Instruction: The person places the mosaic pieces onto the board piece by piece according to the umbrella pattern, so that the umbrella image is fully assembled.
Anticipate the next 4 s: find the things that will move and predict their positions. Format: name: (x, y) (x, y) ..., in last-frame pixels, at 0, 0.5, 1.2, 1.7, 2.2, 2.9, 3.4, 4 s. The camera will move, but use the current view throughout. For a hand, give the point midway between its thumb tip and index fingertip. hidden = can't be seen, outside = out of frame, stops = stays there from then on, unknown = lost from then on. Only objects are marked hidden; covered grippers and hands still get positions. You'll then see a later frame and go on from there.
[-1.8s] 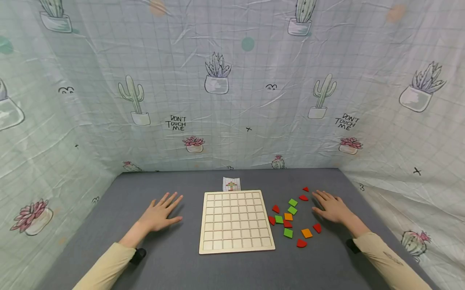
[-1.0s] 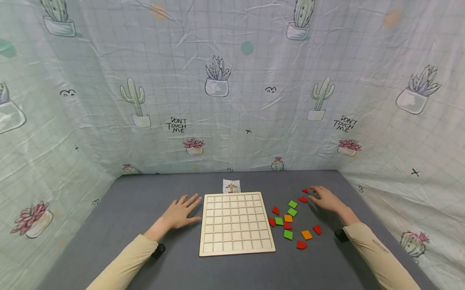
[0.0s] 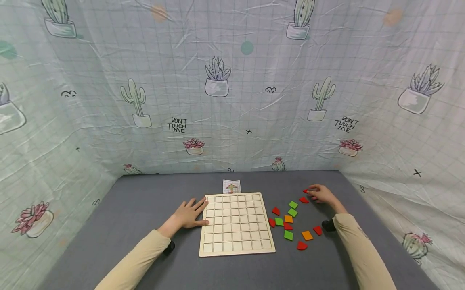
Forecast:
red triangle mosaic piece: (307, 192) (306, 192) (306, 194) (306, 194) (306, 195) (302, 194) (290, 195) (270, 197)
right hand: (305, 191) (307, 191) (305, 195) (305, 196) (306, 196) (302, 196) (290, 199) (270, 200)

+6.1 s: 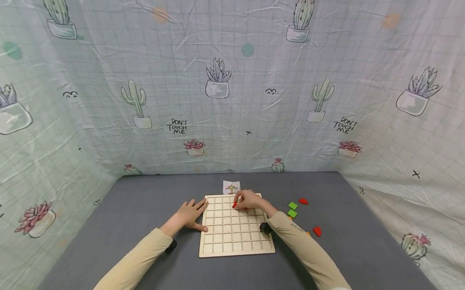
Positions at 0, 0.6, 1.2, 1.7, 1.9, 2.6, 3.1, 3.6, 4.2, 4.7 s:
right hand: (233, 207) (233, 207) (234, 205) (233, 206) (232, 206) (246, 200) (265, 196) (279, 197) (295, 195) (301, 199)

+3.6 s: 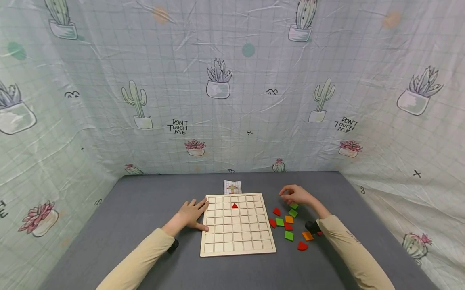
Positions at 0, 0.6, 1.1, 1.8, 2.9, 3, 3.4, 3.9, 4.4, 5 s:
green square mosaic piece: (294, 205) (294, 205) (294, 205) (294, 205) (294, 205) (293, 204) (292, 203) (287, 202) (273, 204) (254, 207)
right hand: (280, 197) (296, 195) (301, 199) (295, 205) (294, 206) (294, 206) (293, 206) (287, 204) (274, 206) (254, 209)

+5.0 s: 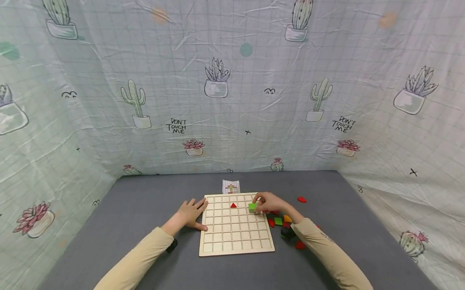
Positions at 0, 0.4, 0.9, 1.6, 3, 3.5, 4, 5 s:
green square mosaic piece: (253, 206) (242, 210) (235, 212) stops
right hand: (252, 208) (242, 211) (235, 214) (235, 213) (240, 210) (254, 207) (265, 208) (275, 211)

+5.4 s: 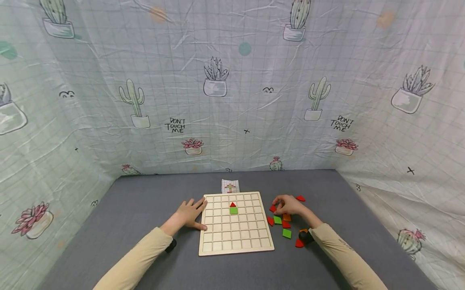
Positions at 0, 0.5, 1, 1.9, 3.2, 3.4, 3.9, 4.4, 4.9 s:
red quarter-circle mosaic piece: (273, 209) (272, 208) (270, 208) (270, 206) (250, 207) (246, 208) (242, 209) stops
right hand: (271, 211) (271, 210) (270, 209) (267, 209) (247, 211) (243, 211) stops

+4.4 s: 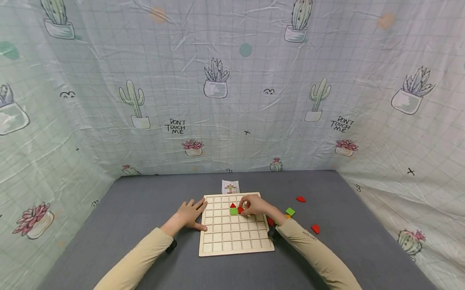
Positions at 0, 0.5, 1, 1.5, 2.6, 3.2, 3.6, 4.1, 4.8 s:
right hand: (239, 212) (240, 210) (240, 211) (243, 210) (264, 219) (268, 222) stops

